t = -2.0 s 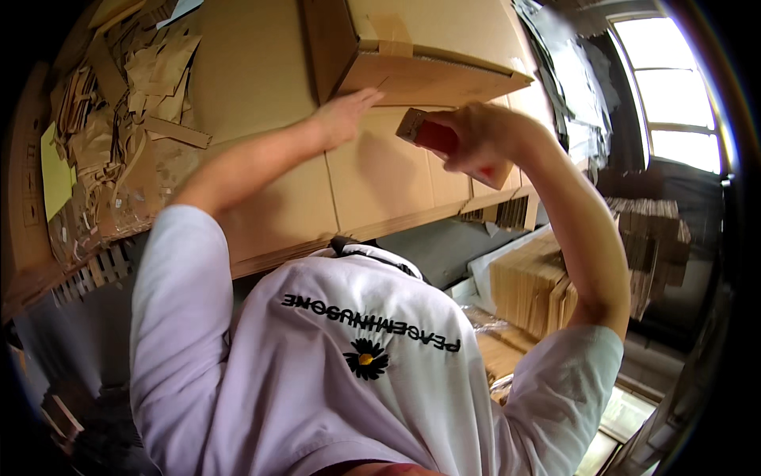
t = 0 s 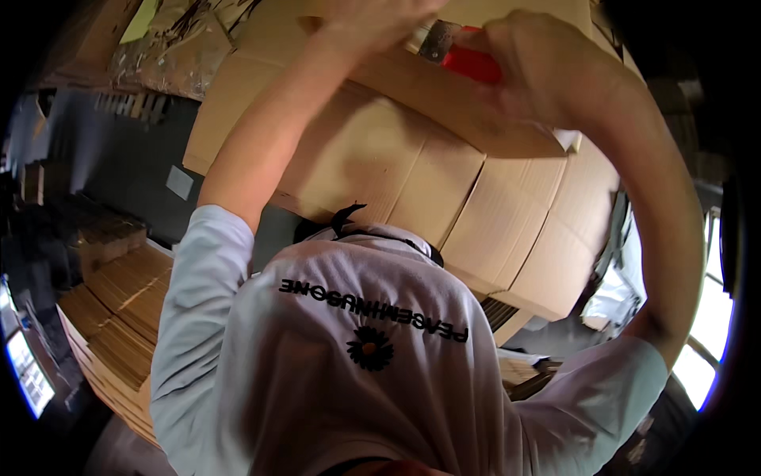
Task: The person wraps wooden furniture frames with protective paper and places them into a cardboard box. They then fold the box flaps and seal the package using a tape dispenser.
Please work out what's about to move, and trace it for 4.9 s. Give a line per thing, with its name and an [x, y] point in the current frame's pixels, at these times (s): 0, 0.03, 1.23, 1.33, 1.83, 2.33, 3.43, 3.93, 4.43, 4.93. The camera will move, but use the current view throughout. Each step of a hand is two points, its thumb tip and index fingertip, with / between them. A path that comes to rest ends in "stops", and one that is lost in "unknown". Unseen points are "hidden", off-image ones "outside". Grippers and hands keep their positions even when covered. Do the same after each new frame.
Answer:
red tape dispenser: [470, 59] [486, 74] [507, 179] [502, 178] [493, 198] [505, 242] [512, 261] [228, 85] [180, 56] [183, 52]
large closed cardboard box: [458, 77] [457, 82] [535, 71] [535, 71] [535, 71] [535, 71] [478, 28] [460, 4] [460, 4] [474, 16]
left hand: outside outside [501, 141]/[512, 135] [485, 146]/[506, 136] [474, 142]/[490, 135] [492, 141]/[523, 151] [460, 90]/[503, 42] [316, 132]/[315, 119] [261, 100]/[269, 94] [380, 73]/[352, 20]
right hand: [512, 99]/[497, 64] [520, 109]/[506, 73] [513, 201]/[511, 182] [510, 203]/[509, 187] [483, 209]/[486, 201] [495, 254]/[516, 241] [504, 265]/[528, 256] [228, 106]/[246, 57] [198, 35]/[203, 28] outside

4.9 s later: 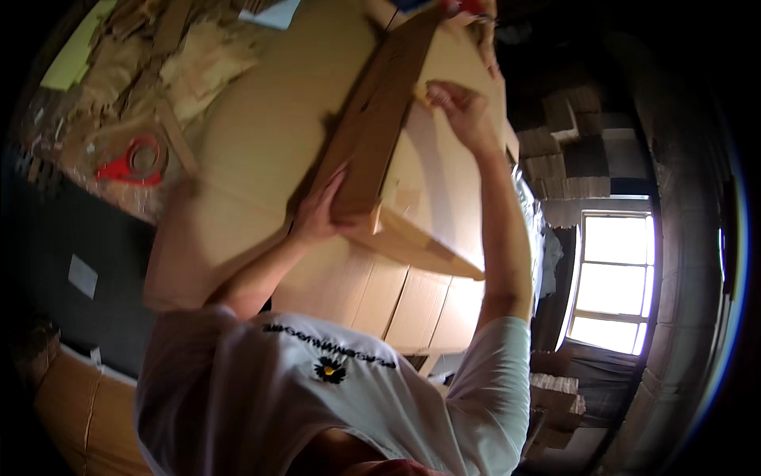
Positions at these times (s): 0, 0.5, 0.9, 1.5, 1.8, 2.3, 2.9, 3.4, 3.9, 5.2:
large closed cardboard box: [422, 161] [415, 160] [415, 160] [415, 160] [415, 160] [415, 160] [415, 160] [415, 160] [424, 174] [298, 37]
strip of brown packing tape: hidden hidden [403, 50] [391, 152] [402, 154] [374, 108] [374, 108] [374, 108] [374, 108] hidden
left hand: [355, 226]/[338, 172] [287, 178]/[275, 142] [284, 154]/[275, 139] [285, 154]/[277, 146] [285, 156]/[278, 150] [281, 146]/[273, 139] [424, 14]/[407, 20] [423, 62]/[398, 59] [387, 170]/[361, 139] [126, 38]/[168, 43]
right hand: [432, 89]/[430, 85] [413, 42]/[420, 45] [410, 51]/[403, 55] [376, 205]/[362, 220] [376, 243]/[368, 262] [392, 233]/[431, 174] [449, 270]/[463, 231] [447, 264]/[470, 219] [458, 257]/[474, 225] [368, 151]/[352, 130]

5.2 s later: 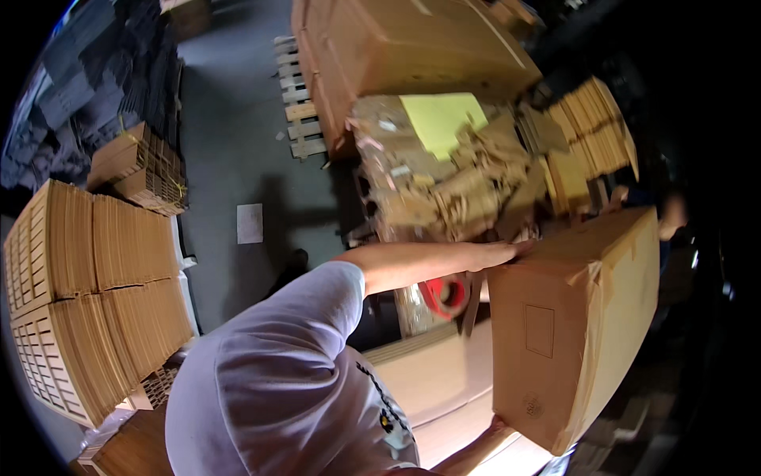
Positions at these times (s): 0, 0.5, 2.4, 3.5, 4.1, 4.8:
large closed cardboard box: [571, 321] [533, 81] outside outside outside hidden
left hand: [535, 243]/[533, 261] [470, 18]/[481, 39] outside [325, 313]/[330, 318] [420, 381]/[440, 361] [441, 395]/[448, 385]
right hand: [545, 403]/[543, 383] [574, 192]/[557, 179] outside unknown

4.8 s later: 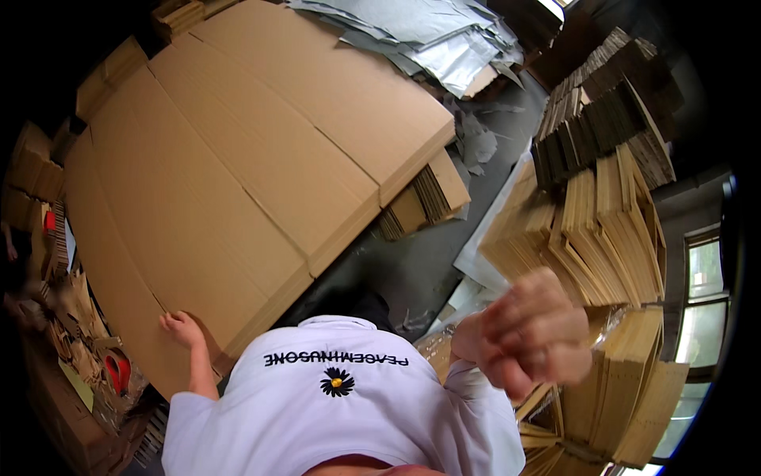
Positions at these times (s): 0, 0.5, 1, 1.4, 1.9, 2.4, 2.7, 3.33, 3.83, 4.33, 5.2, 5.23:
gray protective paper sheet: [398, 17] [398, 17] [393, 5] [402, 5] [398, 6] [391, 15] [389, 14] [395, 10] [399, 9] [394, 17] outside outside
left hand: [178, 314]/[168, 314] [315, 126]/[307, 112] [342, 102]/[327, 86] stops
right hand: [502, 409]/[507, 363] [482, 33]/[486, 30] [410, 30]/[412, 33] [413, 37]/[418, 38] [415, 34]/[414, 30] [405, 47]/[405, 46] [410, 38]/[408, 40] [407, 34]/[414, 30] [415, 25]/[411, 23] [405, 48]/[405, 48] [411, 10]/[409, 10] [412, 10]/[409, 9]

